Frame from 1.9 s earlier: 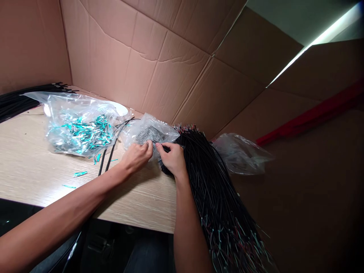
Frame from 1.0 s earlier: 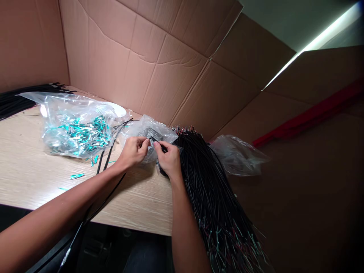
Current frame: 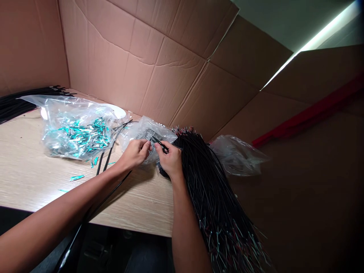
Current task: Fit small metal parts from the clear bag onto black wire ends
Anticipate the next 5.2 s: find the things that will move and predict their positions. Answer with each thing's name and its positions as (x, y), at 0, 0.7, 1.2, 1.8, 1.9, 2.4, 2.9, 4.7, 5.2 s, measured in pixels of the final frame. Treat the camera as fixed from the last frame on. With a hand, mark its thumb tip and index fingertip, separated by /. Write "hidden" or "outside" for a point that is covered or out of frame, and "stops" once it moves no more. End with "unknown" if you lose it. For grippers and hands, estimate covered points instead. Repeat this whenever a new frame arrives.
small black snips: (162, 146) (163, 146) (166, 147) hidden hidden hidden (168, 141) (114, 126) (171, 136)
left hand: (151, 142)/(150, 152) (150, 145)/(145, 155) (149, 142)/(151, 149) (153, 145)/(149, 152) (156, 141)/(153, 152) (156, 141)/(157, 152) (159, 145)/(156, 159) unknown
right hand: (156, 143)/(156, 149) (156, 144)/(157, 151) (161, 139)/(160, 150) (158, 142)/(158, 152) (160, 142)/(159, 152) (161, 142)/(160, 152) (156, 141)/(156, 144) (114, 128)/(109, 125) (164, 132)/(163, 137)

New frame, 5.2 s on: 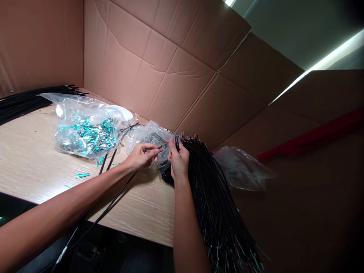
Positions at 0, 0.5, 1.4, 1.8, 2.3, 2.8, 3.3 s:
small black snips: (177, 143) (178, 145) (178, 146) (177, 147) (180, 146) (177, 150) (172, 152)
left hand: (163, 149)/(163, 153) (164, 150)/(163, 152) (164, 150)/(162, 148) (162, 152)/(164, 141) (163, 152)/(163, 153) (161, 148)/(159, 154) (161, 150)/(158, 156)
right hand: (170, 138)/(169, 143) (167, 142)/(167, 146) (166, 143)/(166, 145) (168, 141)/(169, 142) (168, 143)/(167, 146) (170, 143)/(166, 152) (164, 146)/(161, 153)

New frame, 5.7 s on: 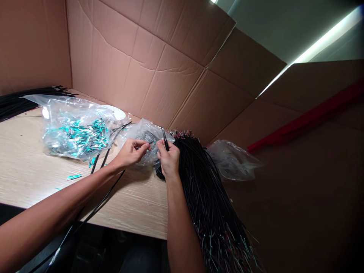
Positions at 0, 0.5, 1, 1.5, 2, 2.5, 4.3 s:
small black snips: (166, 142) (170, 141) (172, 142) (157, 126) (162, 142) (170, 140) outside
black cable: (105, 197) (104, 199) (105, 200) (105, 200) (104, 198) (105, 193) (238, 186)
left hand: (152, 147)/(150, 155) (157, 151)/(157, 152) (154, 153)/(151, 152) (153, 144)/(145, 148) (154, 143)/(146, 145) (157, 150)/(150, 155) unknown
right hand: (156, 141)/(157, 145) (162, 138)/(165, 146) (164, 135)/(163, 138) (151, 125)/(147, 127) (153, 140)/(153, 143) (160, 139)/(159, 143) (283, 264)/(275, 265)

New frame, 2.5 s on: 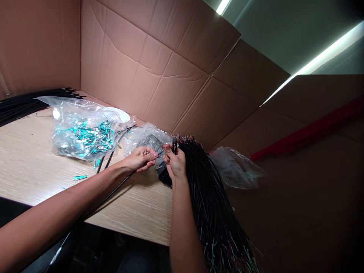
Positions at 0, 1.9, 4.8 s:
small black snips: (175, 146) outside outside
black cable: (111, 196) (243, 195) hidden
right hand: (166, 145)/(164, 147) outside outside/(119, 267)

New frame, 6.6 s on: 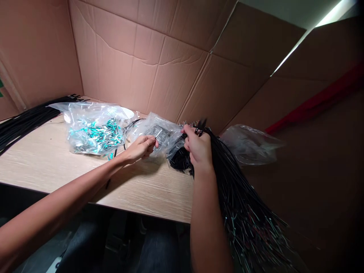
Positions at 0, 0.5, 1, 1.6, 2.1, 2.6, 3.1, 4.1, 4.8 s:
small black snips: (200, 128) (177, 130) (172, 136) (175, 136) (177, 136) (177, 130) (163, 139) (164, 144) (167, 142)
black cable: (115, 154) (125, 145) (122, 147) (125, 141) (125, 140) (123, 142) (124, 138) (124, 141) (125, 142)
left hand: (160, 138)/(156, 147) (162, 139)/(159, 145) (159, 137)/(157, 145) (159, 138)/(156, 144) (158, 139)/(155, 143) (156, 136)/(154, 142) (154, 132)/(152, 140) (155, 140)/(151, 147) (155, 141)/(152, 148)
right hand: (186, 123)/(185, 133) (166, 131)/(167, 129) (160, 132)/(160, 134) (158, 134)/(162, 138) (162, 133)/(165, 132) (171, 129)/(165, 137) (158, 138)/(159, 140) (154, 140)/(153, 146) (152, 138)/(156, 149)

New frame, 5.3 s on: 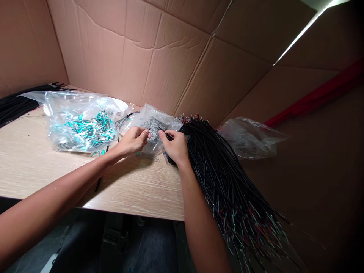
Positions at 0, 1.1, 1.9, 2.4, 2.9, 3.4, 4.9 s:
small black snips: (167, 135) hidden (162, 134) (160, 140) (168, 136) (160, 134) (157, 134)
black cable: (118, 136) (116, 133) (116, 138) (116, 140) (117, 141) (110, 142) (111, 141)
left hand: (150, 131)/(150, 138) (145, 129)/(144, 131) (148, 133)/(148, 142) (146, 141)/(145, 147) (149, 138)/(147, 141) (149, 134)/(145, 140) (149, 127)/(146, 137)

